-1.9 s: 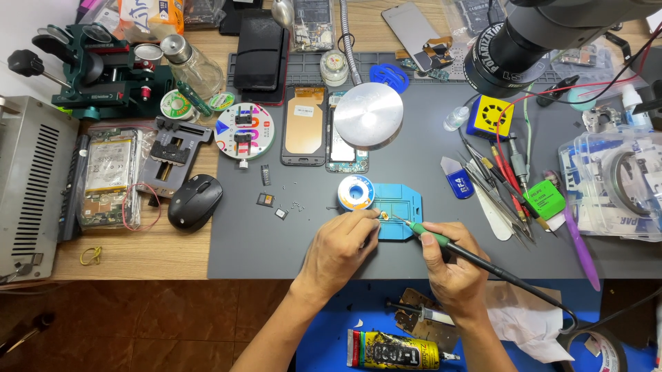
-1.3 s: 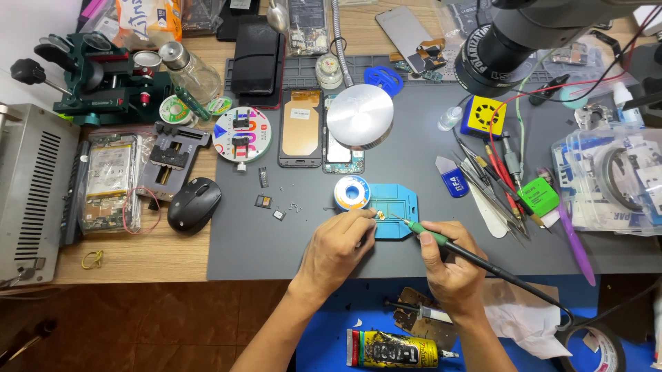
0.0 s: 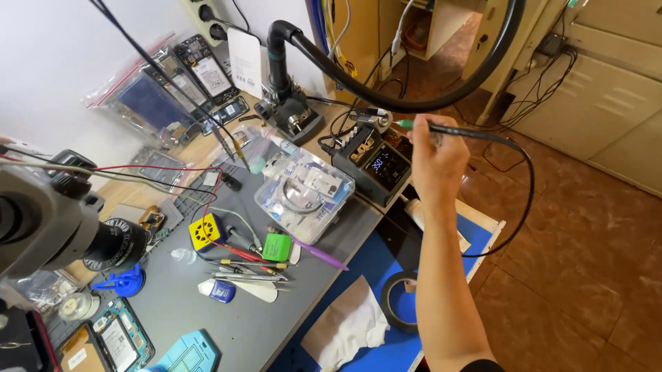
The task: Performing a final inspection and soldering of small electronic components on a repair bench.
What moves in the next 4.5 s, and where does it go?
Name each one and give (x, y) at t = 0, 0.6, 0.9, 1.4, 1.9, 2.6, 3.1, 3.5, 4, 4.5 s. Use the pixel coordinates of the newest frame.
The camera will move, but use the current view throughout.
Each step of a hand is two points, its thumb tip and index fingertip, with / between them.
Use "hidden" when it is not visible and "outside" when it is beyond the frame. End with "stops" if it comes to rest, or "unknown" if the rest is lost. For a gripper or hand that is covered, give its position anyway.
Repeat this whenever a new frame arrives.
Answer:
green and black soldering iron: (434, 128) (416, 123) hidden hidden hidden hidden hidden hidden hidden hidden
left hand: (198, 347)/(197, 346) outside outside outside outside outside outside outside outside outside
right hand: (418, 120)/(417, 121) (399, 118)/(406, 123) (404, 185)/(413, 201) outside outside outside/(198, 367) outside outside outside/(121, 369) outside

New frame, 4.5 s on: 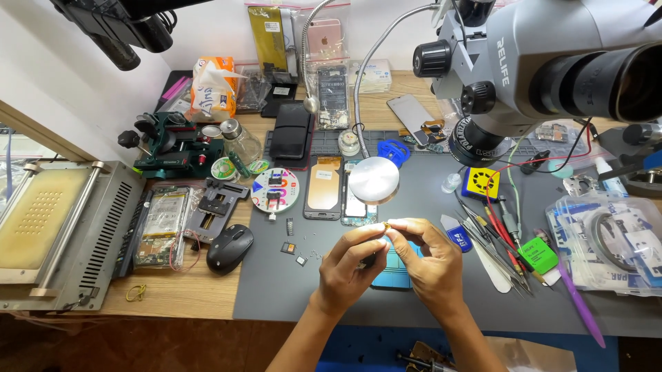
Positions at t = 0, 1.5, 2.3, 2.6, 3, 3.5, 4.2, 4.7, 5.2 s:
tiny gold flex circuit component: (387, 226) (406, 244) (420, 248) (417, 254) (416, 256) (406, 264) stops
small black cylindrical holder: (366, 260) hidden (377, 279) (378, 285) (377, 288) (373, 294) (366, 312) (366, 314) (371, 309)
left hand: (385, 247)/(382, 244) (385, 242)/(390, 250) (394, 264)/(401, 267) (394, 270)/(401, 274) (396, 283)/(384, 268) (383, 294)/(378, 278) (368, 307)/(379, 288) (373, 308)/(379, 291) (380, 309)/(377, 291)
right hand: (390, 236)/(391, 226) (413, 256)/(416, 245) (425, 259)/(430, 250) (422, 264)/(426, 255) (421, 267)/(424, 258) (411, 271)/(410, 263) (411, 271)/(411, 264) (411, 275)/(409, 263) (410, 273)/(407, 268)

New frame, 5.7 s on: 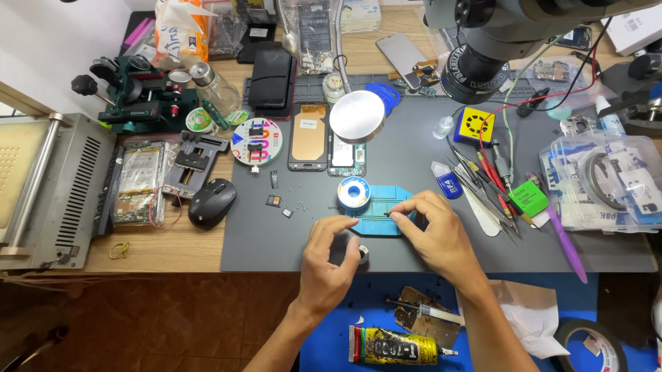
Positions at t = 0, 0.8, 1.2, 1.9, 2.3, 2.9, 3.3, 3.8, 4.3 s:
tiny gold flex circuit component: (389, 214) (372, 205) (373, 203) (388, 201) (394, 207) (388, 211) (376, 219) (380, 219) (383, 218)
left hand: (354, 240)/(357, 223) (376, 211)/(382, 204) (372, 214)/(378, 207) (378, 219)/(382, 217) (381, 222)/(380, 226) (378, 224)/(377, 225) (379, 226)/(378, 227) (381, 246)/(358, 221) (362, 254)/(359, 234)
right hand: (396, 216)/(393, 215) (378, 205)/(374, 203) (378, 201)/(376, 200) (396, 200)/(392, 200) (404, 212)/(403, 209) (397, 214)/(389, 207) (385, 216)/(383, 218) (387, 215)/(384, 217) (398, 221)/(384, 210)

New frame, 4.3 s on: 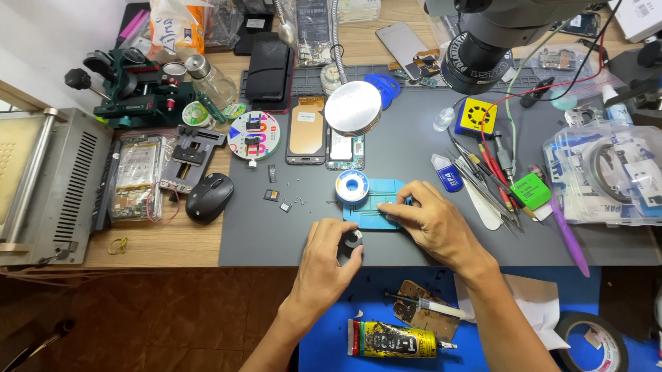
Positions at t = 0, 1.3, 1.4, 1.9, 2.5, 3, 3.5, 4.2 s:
small black cylindrical holder: (353, 239) (352, 239) (352, 240) (347, 240) (340, 243) stops
black and gold craft knife: (509, 190) (509, 190) (509, 190) (513, 195) (502, 248) (406, 286) (395, 278) (401, 277)
right hand: (396, 215)/(382, 204) (547, 197)/(541, 183) (533, 196)/(528, 181) (512, 201)/(514, 198) (488, 251)/(481, 238) (389, 268)/(387, 254) (380, 262)/(378, 248) (385, 259)/(384, 245)

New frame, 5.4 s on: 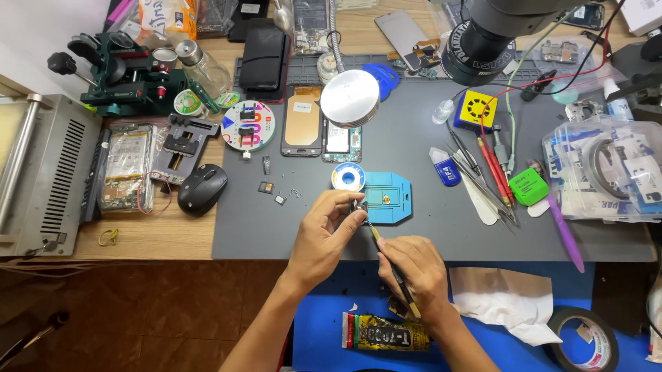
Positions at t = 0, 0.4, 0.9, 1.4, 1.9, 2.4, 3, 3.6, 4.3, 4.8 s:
tiny gold flex circuit component: (386, 199) (386, 199) (386, 199) (386, 199) (386, 199) (384, 195) (359, 158) (356, 156) (363, 164) (393, 192)
small black cylindrical holder: (355, 209) (360, 205) (338, 199) (312, 221) (313, 220) (306, 222) stops
black and gold craft knife: (394, 269) (397, 270) (400, 273) (454, 209) (414, 154) stops
left hand: (362, 214)/(365, 198) (364, 212)/(369, 195) (344, 209)/(341, 185) (319, 228)/(321, 207) (321, 224)/(321, 207) (313, 217)/(316, 202) (351, 159)/(358, 156) (348, 158)/(349, 165) (357, 163)/(360, 173) (389, 188)/(390, 191)
right hand: (381, 252)/(380, 245) (382, 252)/(379, 244) (381, 255)/(380, 246) (445, 189)/(439, 182) (402, 197)/(397, 184) (390, 198)/(386, 195) (365, 162)/(362, 155) (359, 162)/(357, 163) (371, 185)/(367, 185) (404, 191)/(400, 194)

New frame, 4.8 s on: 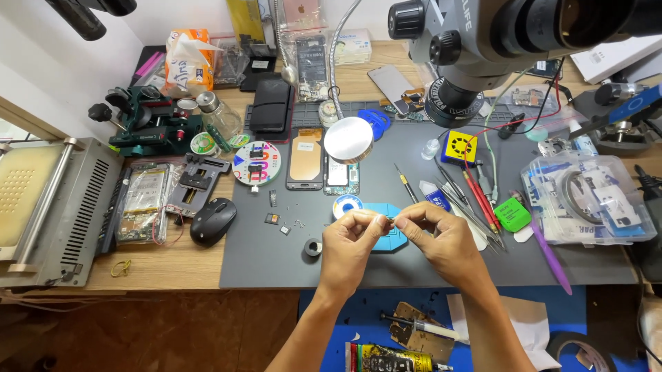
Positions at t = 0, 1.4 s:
left hand: (386, 217)/(387, 219) (397, 268)/(395, 262)

